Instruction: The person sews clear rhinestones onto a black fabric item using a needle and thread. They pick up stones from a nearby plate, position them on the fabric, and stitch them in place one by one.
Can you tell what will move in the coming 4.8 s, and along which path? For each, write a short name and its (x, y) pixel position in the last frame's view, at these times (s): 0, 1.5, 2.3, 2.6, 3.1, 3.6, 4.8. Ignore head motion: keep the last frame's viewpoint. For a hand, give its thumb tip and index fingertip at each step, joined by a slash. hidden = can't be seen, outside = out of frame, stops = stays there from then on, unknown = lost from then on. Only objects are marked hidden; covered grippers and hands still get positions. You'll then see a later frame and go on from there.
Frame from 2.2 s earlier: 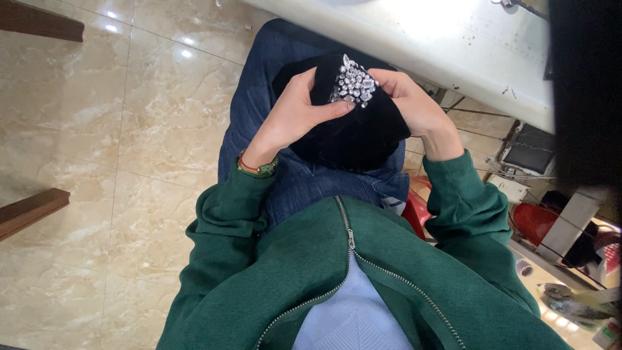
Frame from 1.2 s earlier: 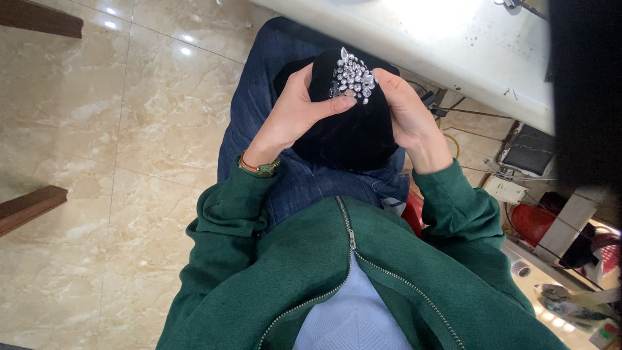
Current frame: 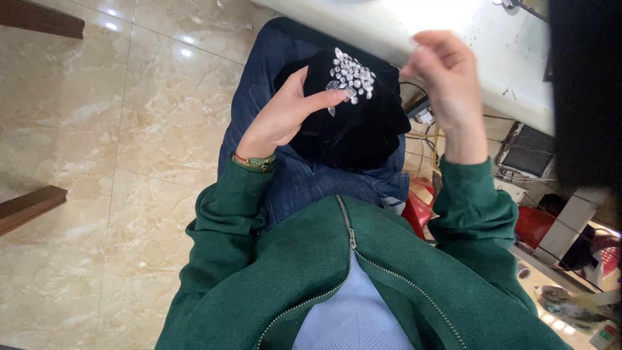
sewing needle with thread: (412, 47) hidden hidden hidden hidden (458, 33) hidden
left hand: (345, 93)/(345, 79) (342, 105)/(344, 82) (343, 106)/(344, 82) (344, 109)/(345, 81) (337, 96)/(339, 81) (331, 90)/(334, 70) (340, 104)/(339, 79)
right hand: (411, 54)/(413, 39) (358, 119)/(344, 110) (358, 118)/(344, 108) (358, 117)/(345, 109) (361, 109)/(348, 104) (459, 30)/(460, 36) (356, 109)/(341, 102)

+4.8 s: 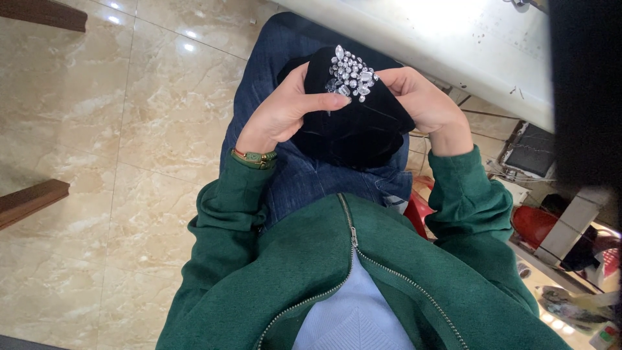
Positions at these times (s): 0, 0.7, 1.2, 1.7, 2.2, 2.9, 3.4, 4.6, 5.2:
sewing needle with thread: hidden hidden hidden hidden hidden hidden (376, 64) (536, 155) (394, 81)
left hand: (348, 102)/(347, 76) (349, 103)/(347, 80) (348, 103)/(346, 78) (347, 105)/(346, 79) (348, 105)/(349, 77) (347, 106)/(345, 81) (348, 96)/(347, 72) (353, 94)/(348, 79) (345, 106)/(353, 92)
right hand: (363, 107)/(348, 99) (364, 112)/(357, 111) (363, 109)/(350, 105) (363, 115)/(356, 112) (358, 109)/(349, 94) (363, 113)/(348, 103) (380, 67)/(373, 62) (541, 143)/(523, 164) (399, 77)/(397, 84)

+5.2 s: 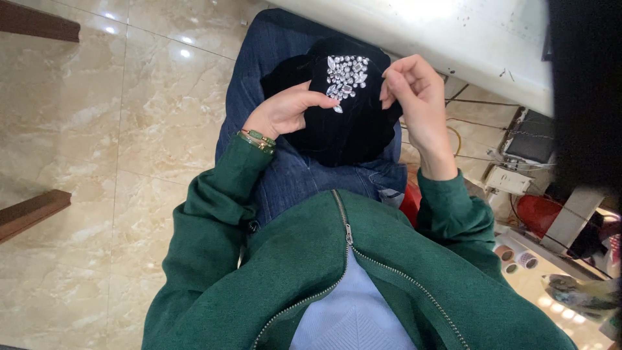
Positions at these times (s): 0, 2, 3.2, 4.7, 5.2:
sewing needle with thread: (383, 75) (360, 73) (358, 60) (361, 60) (357, 48)
left hand: (336, 103)/(344, 89) outside (347, 45)/(355, 62) (353, 51)/(361, 68) (356, 54)/(360, 61)
right hand: (388, 71)/(386, 78) (369, 75)/(365, 76) (362, 61)/(363, 59) (366, 58)/(366, 52) (367, 47)/(363, 53)

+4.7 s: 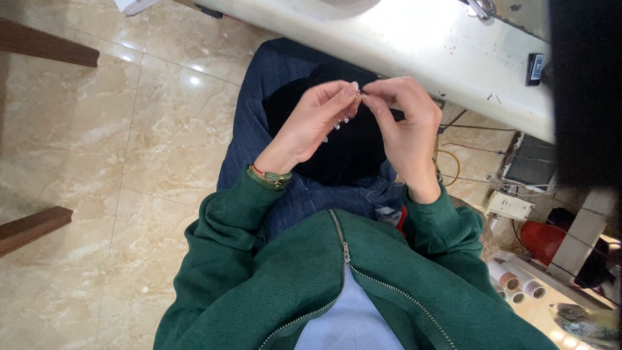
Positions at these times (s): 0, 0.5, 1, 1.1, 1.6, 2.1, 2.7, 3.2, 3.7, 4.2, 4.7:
black velvet garment with rhinestones: (340, 136) (340, 136) (338, 116) (338, 116) (339, 115) (338, 116) (337, 114) (333, 112) stops
sewing needle with thread: (361, 92) (357, 83) (473, 99) (463, 101) (465, 109) (467, 100) (472, 95) (500, 87) (493, 118) (494, 119) (500, 147)
left hand: (354, 84)/(361, 99) (356, 87)/(360, 93) (347, 109)/(340, 117) (344, 112)/(337, 111) (329, 106)/(308, 89) (313, 110)/(296, 106) (341, 129)/(341, 116) (337, 113)/(335, 103) (334, 106)/(336, 101) (339, 120)/(335, 103) (336, 115)/(333, 99)
right hand: (365, 91)/(365, 86) (365, 82)/(363, 87) (478, 91)/(477, 96) (474, 95)/(474, 99) (478, 105)/(474, 107) (481, 100)/(476, 100) (487, 95)/(480, 97) (510, 68)/(482, 97) (509, 117)/(498, 122) (512, 119)/(496, 128) (508, 146)/(494, 155)

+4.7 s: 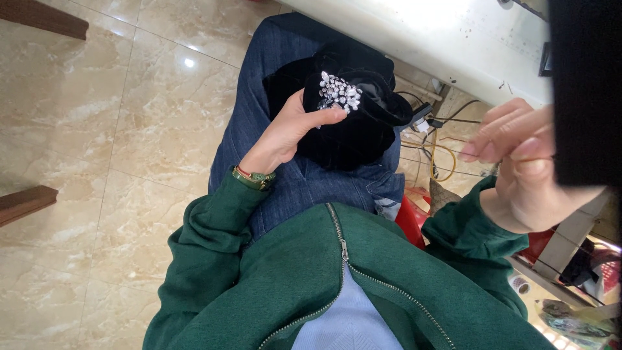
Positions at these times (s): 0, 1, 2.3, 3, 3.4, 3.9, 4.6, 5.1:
sewing needle with thread: (515, 158) (356, 129) (350, 114) (350, 117) (350, 117) (342, 113) (378, 74) (375, 92)
right hand: (526, 158)/(507, 165) (372, 130)/(367, 128) (357, 119)/(356, 119) (356, 120)/(356, 118) (357, 120)/(357, 118) (349, 110)/(346, 107) (385, 68)/(380, 76) (374, 93)/(374, 71)

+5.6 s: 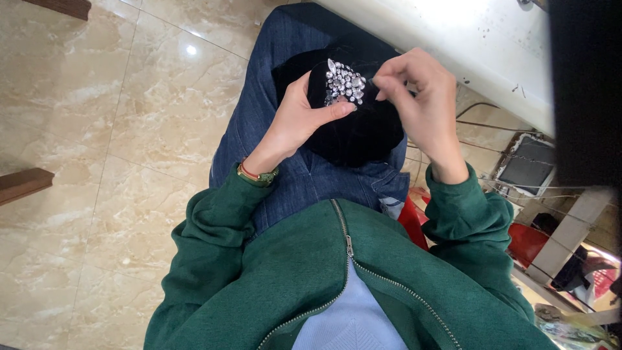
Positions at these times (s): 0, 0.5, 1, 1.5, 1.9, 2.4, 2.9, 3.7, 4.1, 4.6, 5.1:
black velvet garment with rhinestones: (344, 102) (346, 103) (346, 102) (340, 104) (357, 109) stops
sewing needle with thread: (372, 81) (395, 70) (417, 59) (376, 103) (365, 136) (355, 101) (367, 40) outside outside outside outside
left hand: (353, 106)/(345, 86) (360, 118)/(351, 97) (347, 104)/(340, 80) (333, 89)/(336, 75) (358, 133)/(363, 132) (349, 107)/(352, 105) (366, 53)/(366, 53) outside outside outside outside
right hand: (382, 74)/(380, 82) (540, 39)/(508, 59) (415, 60)/(425, 53) (390, 98)/(389, 105) (366, 135)/(378, 130) (372, 65)/(383, 83) (411, 52)/(411, 60) (417, 11)/(414, 19) outside outside outside

